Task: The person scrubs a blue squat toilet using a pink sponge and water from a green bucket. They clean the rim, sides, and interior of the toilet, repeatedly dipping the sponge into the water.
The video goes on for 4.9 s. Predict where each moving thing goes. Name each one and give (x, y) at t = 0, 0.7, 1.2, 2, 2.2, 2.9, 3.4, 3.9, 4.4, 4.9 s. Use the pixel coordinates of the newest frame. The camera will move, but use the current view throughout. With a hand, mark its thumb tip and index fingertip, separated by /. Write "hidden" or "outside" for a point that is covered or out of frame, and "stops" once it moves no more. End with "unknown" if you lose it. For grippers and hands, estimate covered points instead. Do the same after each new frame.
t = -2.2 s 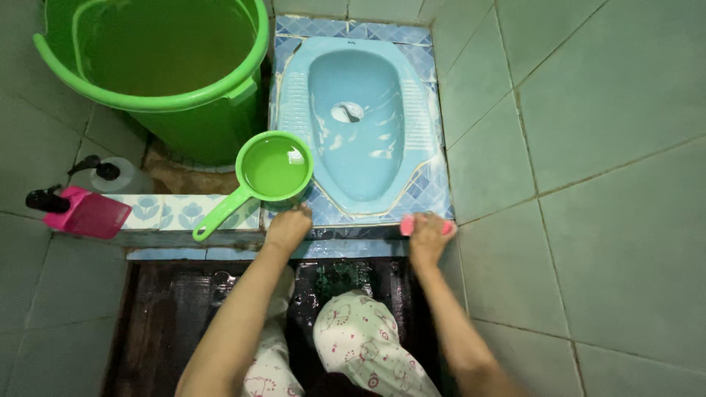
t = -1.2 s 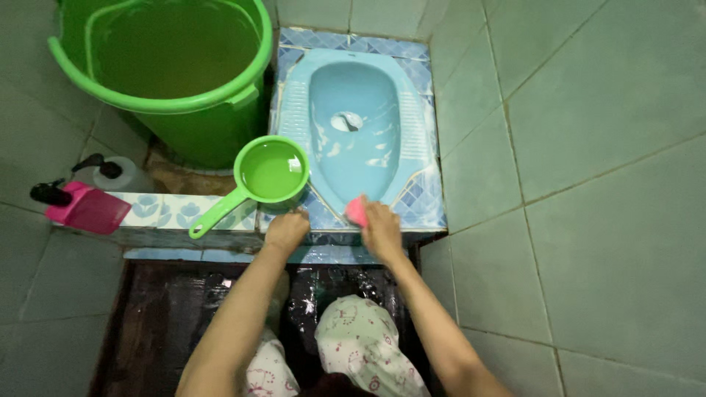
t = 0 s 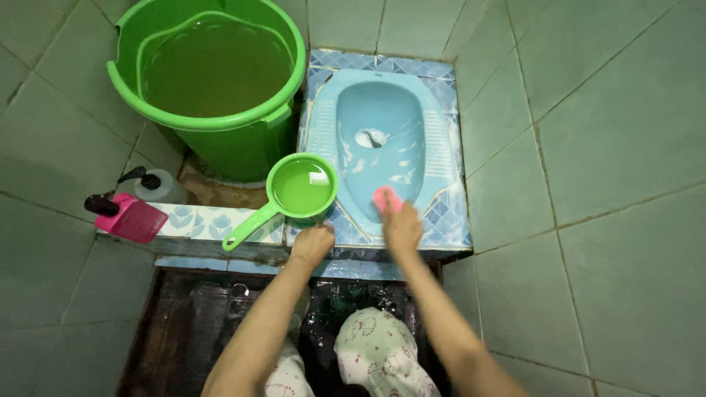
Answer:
pink scrubbing sponge: (388, 202) (358, 223) (440, 158) (391, 202) (406, 166) (378, 169) (367, 194) (354, 154) (357, 145) (352, 151)
left hand: (325, 234)/(324, 233) (325, 236)/(324, 233) (360, 231)/(363, 227) (368, 226)/(359, 203) (369, 226)/(359, 203) (364, 218)/(358, 200) (363, 214)/(356, 199) stops
right hand: (382, 211)/(386, 188) (361, 235)/(352, 213) (430, 167)/(440, 147) (393, 197)/(398, 194) (405, 168)/(408, 166) (375, 177)/(371, 160) (370, 205)/(369, 182) (355, 168)/(359, 146) (355, 157)/(362, 135) (350, 164)/(357, 140)

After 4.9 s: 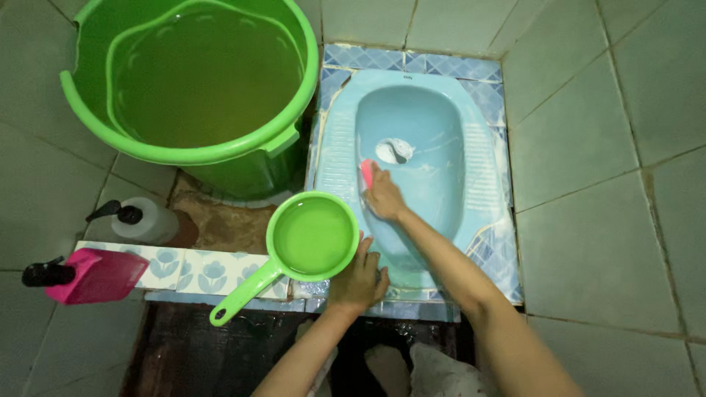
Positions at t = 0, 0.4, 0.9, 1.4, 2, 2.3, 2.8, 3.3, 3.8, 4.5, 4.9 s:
pink scrubbing sponge: (368, 175) (365, 184) (372, 212) (374, 213) (377, 221) (365, 176) (400, 204) (424, 227) (441, 206) (429, 260) (473, 203)
left hand: (383, 269)/(374, 256) (380, 269)/(373, 257) (377, 268)/(373, 255) (376, 265)/(372, 258) (372, 263)/(370, 257) (371, 265)/(369, 260) (372, 266)/(371, 261) (370, 267)/(370, 260) stops
right hand: (367, 192)/(375, 162) (361, 184)/(368, 173) (367, 217)/(371, 191) (367, 212)/(371, 195) (376, 228)/(378, 212) (364, 176)/(371, 161) (402, 217)/(401, 193) (428, 237)/(427, 226) (447, 222)/(435, 201) (423, 265)/(439, 245) (462, 212)/(475, 185)

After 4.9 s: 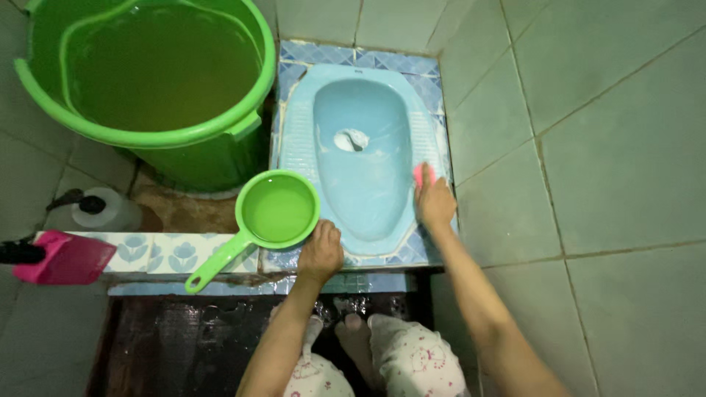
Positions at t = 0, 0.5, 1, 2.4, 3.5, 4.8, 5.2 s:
pink scrubbing sponge: (425, 178) (401, 141) (395, 145) (339, 198) (330, 171) (337, 191) (329, 149)
right hand: (415, 186)/(425, 162) (400, 147)/(404, 144) (393, 150)/(396, 145) (334, 205)/(331, 183) (328, 172)/(333, 151) (330, 191)/(335, 176) (324, 145)/(330, 138)

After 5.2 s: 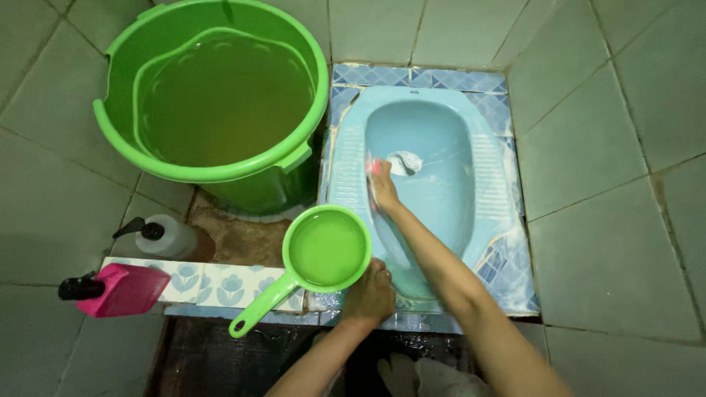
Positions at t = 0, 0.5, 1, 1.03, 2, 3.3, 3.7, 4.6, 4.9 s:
pink scrubbing sponge: (374, 174) (399, 178) (398, 180) (389, 181) (384, 186) (375, 183) (379, 215) (397, 247) (444, 230)
right hand: (369, 171)/(375, 162) (394, 187)/(402, 169) (390, 195)/(401, 175) (385, 194)/(396, 173) (387, 194)/(396, 168) (369, 178)/(375, 170) (378, 210)/(382, 202) (398, 263)/(399, 240) (444, 237)/(447, 231)

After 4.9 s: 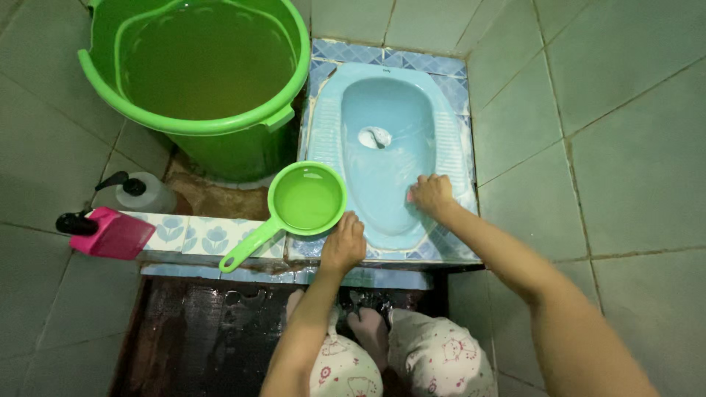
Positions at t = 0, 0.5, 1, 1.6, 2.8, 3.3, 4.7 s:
pink scrubbing sponge: (413, 195) hidden hidden (403, 144) (383, 150) (348, 132) (355, 169)
right hand: (412, 200)/(415, 196) (411, 193)/(414, 190) (419, 147)/(420, 141) (401, 159)/(406, 138) (374, 169)/(382, 143) (345, 131)/(355, 114) (356, 167)/(358, 167)

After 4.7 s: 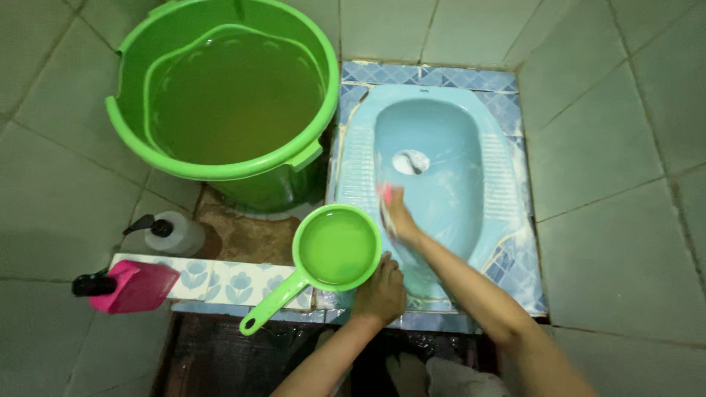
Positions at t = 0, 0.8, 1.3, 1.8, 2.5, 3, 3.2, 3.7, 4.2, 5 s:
pink scrubbing sponge: (387, 201) (394, 234) (404, 252) (394, 234) (444, 267) (495, 210) (484, 226) (460, 234) (473, 153) (462, 143)
left hand: (399, 286)/(396, 276) (399, 288)/(397, 278) (401, 288)/(401, 281) (399, 285)/(398, 280) (397, 287)/(397, 279) (400, 296)/(401, 289) (411, 294)/(412, 283) (478, 229)/(471, 221) (482, 159)/(464, 141) (471, 146)/(453, 140)
right hand: (388, 200)/(390, 198) (388, 231)/(388, 221) (397, 250)/(401, 237) (390, 227)/(396, 222) (432, 277)/(441, 264) (464, 216)/(460, 201) (467, 219)/(463, 200) (472, 223)/(465, 222) (500, 191)/(503, 174) (495, 184)/(501, 164)

